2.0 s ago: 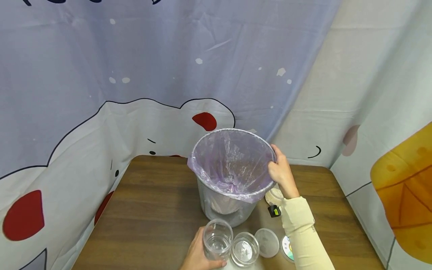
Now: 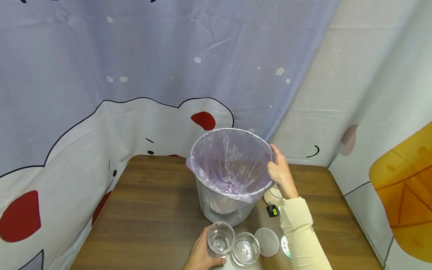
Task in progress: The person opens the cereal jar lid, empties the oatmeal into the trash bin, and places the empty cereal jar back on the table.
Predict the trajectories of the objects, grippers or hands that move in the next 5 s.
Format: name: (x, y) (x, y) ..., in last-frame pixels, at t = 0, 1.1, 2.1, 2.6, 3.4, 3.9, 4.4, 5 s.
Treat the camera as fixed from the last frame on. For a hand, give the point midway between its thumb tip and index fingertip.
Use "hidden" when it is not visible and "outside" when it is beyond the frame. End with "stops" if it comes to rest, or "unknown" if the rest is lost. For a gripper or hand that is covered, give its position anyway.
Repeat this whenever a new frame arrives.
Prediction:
clear jar with oatmeal: (273, 196) (273, 196) (273, 196) (273, 196) (273, 197) (274, 202) (270, 214) (260, 230)
translucent round jar lid: hidden hidden (278, 187) (278, 187) (277, 190) (279, 195) (277, 209) (268, 224)
left hand: (219, 240) (217, 242) (205, 232) (215, 216) (254, 229) stops
right hand: (267, 153) (270, 145) (276, 174) (273, 183) (272, 184) (273, 190) (272, 201) (261, 214)

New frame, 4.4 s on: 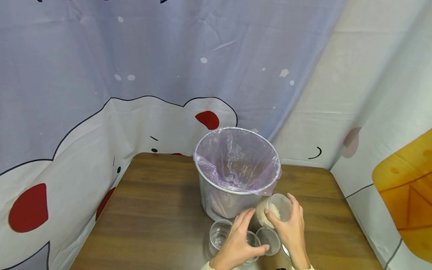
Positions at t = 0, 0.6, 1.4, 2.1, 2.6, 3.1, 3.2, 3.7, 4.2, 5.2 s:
clear jar with oatmeal: (273, 211) (262, 226) (243, 230) (240, 231) (238, 232) (238, 234) (237, 235) (233, 236) (228, 239) (231, 236)
translucent round jar lid: (279, 208) (270, 222) (254, 226) (250, 225) (248, 226) (248, 227) (247, 228) (243, 232) (238, 237) (241, 233)
left hand: (259, 224) (256, 226) (238, 225) (236, 223) (234, 223) (234, 228) (234, 230) (236, 234) (232, 241) (230, 235)
right hand: (274, 200) (263, 213) (245, 211) (240, 208) (238, 210) (235, 213) (233, 214) (229, 218) (224, 231) (234, 220)

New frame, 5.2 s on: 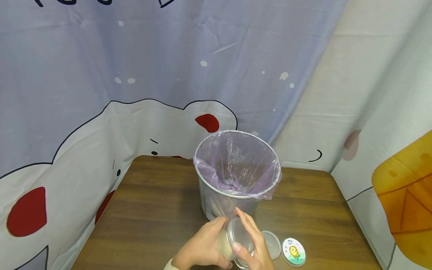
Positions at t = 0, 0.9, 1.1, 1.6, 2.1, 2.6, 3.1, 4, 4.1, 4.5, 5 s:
left hand: (230, 239) (232, 231) (232, 231) (228, 234) (226, 237) (228, 239) (227, 242) (223, 235) (221, 232) (221, 231) (225, 235)
right hand: (234, 224) (234, 216) (233, 217) (226, 224) (225, 232) (225, 240) (224, 251) (233, 225) (234, 224) (231, 222) (227, 231)

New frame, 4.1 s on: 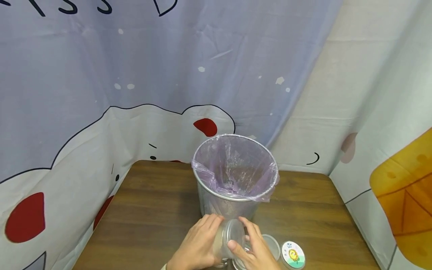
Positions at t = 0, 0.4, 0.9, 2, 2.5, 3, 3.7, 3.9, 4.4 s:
clear jar with oatmeal: (223, 239) (223, 240) (223, 242) (222, 243) (217, 241) (212, 240) (209, 237) (210, 236) (212, 233)
translucent round jar lid: (235, 238) (235, 238) (237, 242) (237, 244) (244, 242) (251, 240) (265, 235) (266, 234) (271, 228)
left hand: (220, 235) (220, 234) (224, 238) (223, 240) (217, 238) (210, 236) (206, 235) (206, 233) (205, 231)
right hand: (232, 227) (230, 224) (226, 234) (225, 242) (229, 240) (238, 236) (253, 230) (255, 228) (261, 223)

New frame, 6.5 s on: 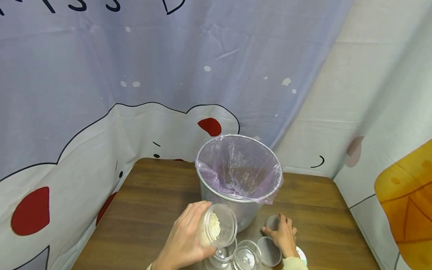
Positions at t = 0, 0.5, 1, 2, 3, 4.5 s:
clear jar with oatmeal: (217, 226) (218, 221) (216, 214) (216, 202) (217, 189) (216, 171)
left hand: (211, 222) (212, 217) (211, 212) (212, 198) (213, 186) (216, 170)
right hand: (269, 218) (268, 220) (269, 221) (276, 207) (282, 189) (283, 157)

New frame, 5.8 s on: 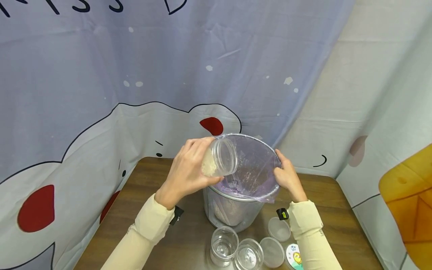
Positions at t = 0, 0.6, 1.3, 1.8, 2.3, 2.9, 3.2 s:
clear jar with oatmeal: (217, 157) (216, 155) (220, 153) (220, 153) (227, 155) (232, 162) (233, 163)
left hand: (217, 159) (214, 155) (216, 151) (218, 151) (223, 153) (226, 159) (227, 159)

